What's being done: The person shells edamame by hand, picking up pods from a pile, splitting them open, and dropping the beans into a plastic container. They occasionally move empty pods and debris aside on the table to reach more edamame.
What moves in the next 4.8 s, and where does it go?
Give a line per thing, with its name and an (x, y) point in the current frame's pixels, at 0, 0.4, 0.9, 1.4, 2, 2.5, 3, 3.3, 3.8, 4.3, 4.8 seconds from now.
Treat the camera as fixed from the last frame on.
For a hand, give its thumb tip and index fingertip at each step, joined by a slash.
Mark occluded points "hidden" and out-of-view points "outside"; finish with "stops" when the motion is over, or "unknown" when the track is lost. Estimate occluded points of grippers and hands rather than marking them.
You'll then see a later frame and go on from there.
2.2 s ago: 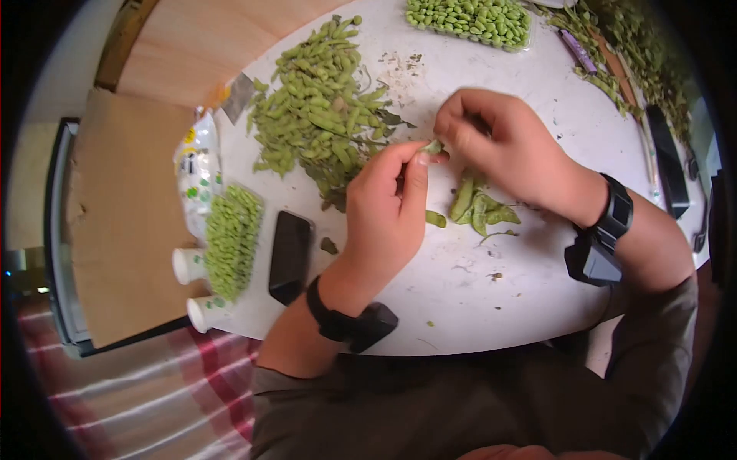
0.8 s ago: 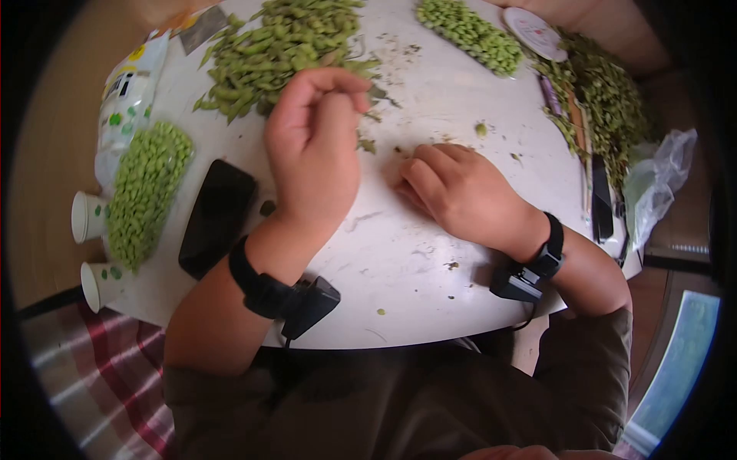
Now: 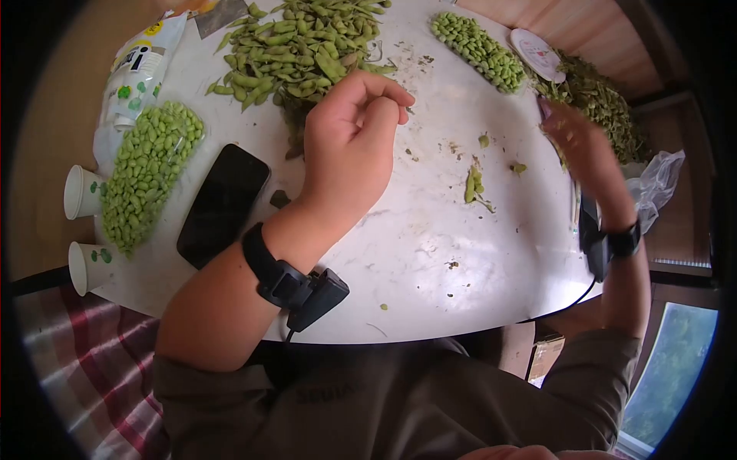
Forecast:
thin dark stem: hidden hidden hidden hidden (363, 54) (474, 69) hidden hidden hidden hidden hidden
green edamame pod: hidden hidden hidden hidden hidden hidden hidden hidden (440, 106) (444, 117) (433, 132)
left hand: (388, 103)/(406, 104) (393, 105)/(408, 105) (452, 169)/(455, 184) (436, 182)/(441, 187) (418, 116)/(413, 115) (394, 91)/(381, 79) (450, 182)/(444, 180) (439, 163)/(433, 165) (429, 119)/(424, 116) (441, 132)/(444, 134) (427, 139)/(432, 143)
right hand: (546, 127)/(545, 110) (472, 197)/(472, 158) (606, 104)/(601, 90) (339, 73)/(335, 61) (374, 43)/(375, 44) (513, 72)/(505, 54) (416, 49)/(404, 38) (333, 68)/(326, 51) (448, 116)/(454, 99) (466, 145)/(467, 122) (457, 167)/(463, 149)

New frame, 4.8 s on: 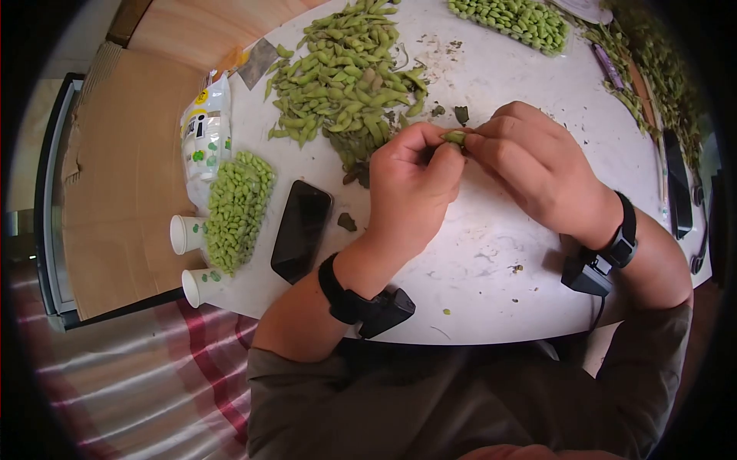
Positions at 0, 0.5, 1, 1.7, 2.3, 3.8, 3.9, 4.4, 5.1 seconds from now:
green edamame pod: (454, 138) (462, 145) (471, 144) (474, 132) (487, 140) (480, 132) (479, 140) (470, 146) (474, 125)
left hand: (453, 145)/(458, 148) (460, 151)/(454, 157) (449, 144)/(456, 148) (460, 131)/(470, 134) (475, 153)/(472, 147) (473, 152)/(471, 136) (470, 157)/(466, 148) (444, 142)/(441, 135) (465, 139)/(455, 111)
right hand: (490, 169)/(485, 151) (483, 166)/(477, 144) (491, 151)/(478, 134) (485, 137)/(475, 122) (494, 148)/(493, 126) (491, 164)/(504, 154) (488, 169)/(501, 161) (495, 168)/(503, 171) (491, 159)/(494, 149)

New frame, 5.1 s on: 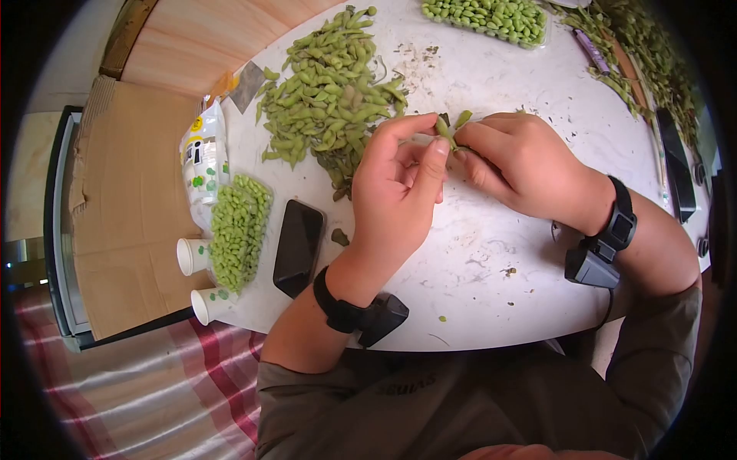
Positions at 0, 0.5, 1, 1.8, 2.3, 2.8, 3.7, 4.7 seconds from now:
green edamame pod: (446, 133) (451, 146) (462, 118) (458, 150) (447, 126) (443, 138) (473, 186) (473, 186)
left hand: (441, 148)/(430, 120) (440, 151)/(444, 134) (403, 128)/(415, 119) (455, 158)/(454, 161) (419, 134)/(430, 147) (435, 156)/(433, 156) (430, 142)/(462, 149) (327, 132)/(343, 139)
right hand: (469, 165)/(472, 154) (468, 174)/(469, 164) (481, 138)/(487, 142) (468, 178)/(475, 167) (479, 107)/(482, 99) (476, 156)/(469, 135) (514, 32)/(482, 2) (465, 188)/(421, 135)

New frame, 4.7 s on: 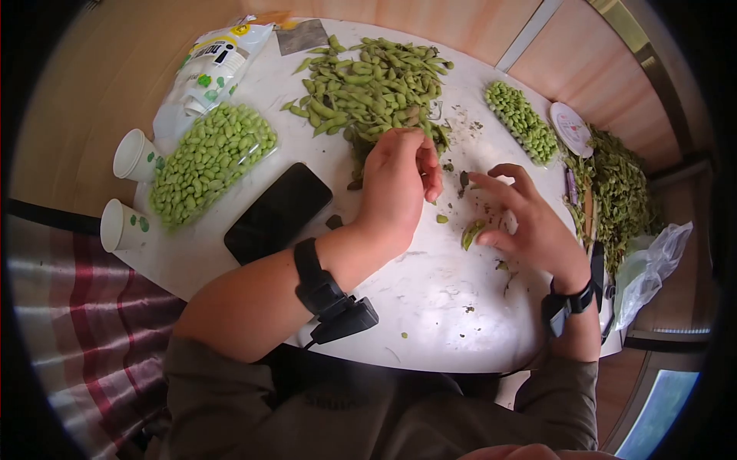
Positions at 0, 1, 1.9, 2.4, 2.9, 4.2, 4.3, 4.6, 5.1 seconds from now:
green edamame pod: hidden hidden (465, 172) (463, 183) (473, 175) (474, 183) (477, 184) (480, 186) (483, 181)
left hand: (419, 133)/(426, 147) (489, 238)/(491, 231) (474, 185)/(468, 186) (465, 196)/(456, 196) (468, 189)/(461, 193) (464, 191)/(465, 190) (470, 185)/(470, 184) (473, 188)/(473, 188) (465, 171)/(467, 184)
right hand: (483, 232)/(476, 182) (515, 170)/(510, 150) (481, 203)/(479, 173) (481, 216)/(481, 184) (486, 201)/(490, 184) (487, 203)/(487, 204) (482, 203)/(483, 205) (486, 206)/(482, 207) (485, 195)/(483, 184)

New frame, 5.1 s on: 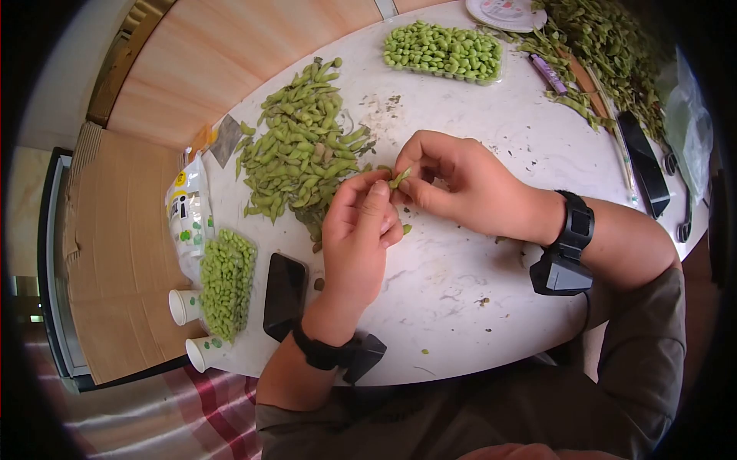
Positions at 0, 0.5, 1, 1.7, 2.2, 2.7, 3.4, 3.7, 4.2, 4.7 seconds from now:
green edamame pod: (398, 179) (398, 174) (402, 164) (397, 179) (396, 187) (403, 185) hidden hidden hidden hidden
green edamame pod: hidden hidden hidden hidden hidden hidden (320, 204) (379, 199) (385, 190) (394, 213)
left hand: (371, 185)/(382, 196) (376, 187)/(374, 176) (353, 180)/(377, 173) (390, 193)/(393, 179) (385, 192)/(391, 177) (392, 202)/(401, 185) (333, 197)/(317, 192) (359, 185)/(359, 184) (380, 200)/(378, 198) (398, 217)/(385, 213)
right hand: (409, 192)/(403, 181) (416, 187)/(411, 174) (416, 177)/(405, 175) (407, 192)/(412, 180) (400, 203)/(407, 198) (402, 221)/(405, 211) (425, 181)/(406, 161) (399, 215)/(398, 196) (404, 198)/(416, 210) (406, 214)/(422, 223)

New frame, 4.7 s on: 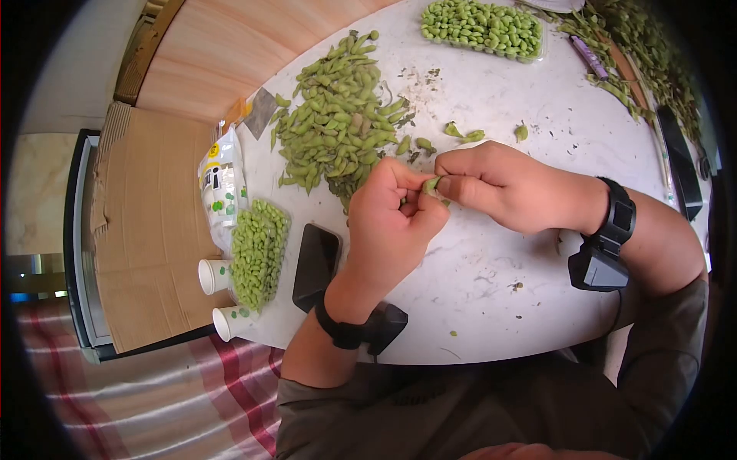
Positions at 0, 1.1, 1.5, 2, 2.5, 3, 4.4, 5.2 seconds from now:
green edamame pod: (433, 186) (425, 167) (427, 160) (434, 157) (405, 148) (429, 156) hidden hidden
left hand: (437, 191)/(424, 186) (424, 179)/(427, 178) (421, 164)/(422, 165) (433, 165)/(431, 159) (396, 150)/(414, 139) (421, 163)/(424, 161) (455, 182)/(456, 189) (405, 151)/(421, 168)
right hand: (445, 188)/(461, 198) (449, 172)/(437, 161) (453, 168)/(448, 158) (455, 164)/(459, 153) (462, 145)/(462, 135) (451, 178)/(452, 170) (446, 138)/(421, 120) (447, 161)/(438, 144)

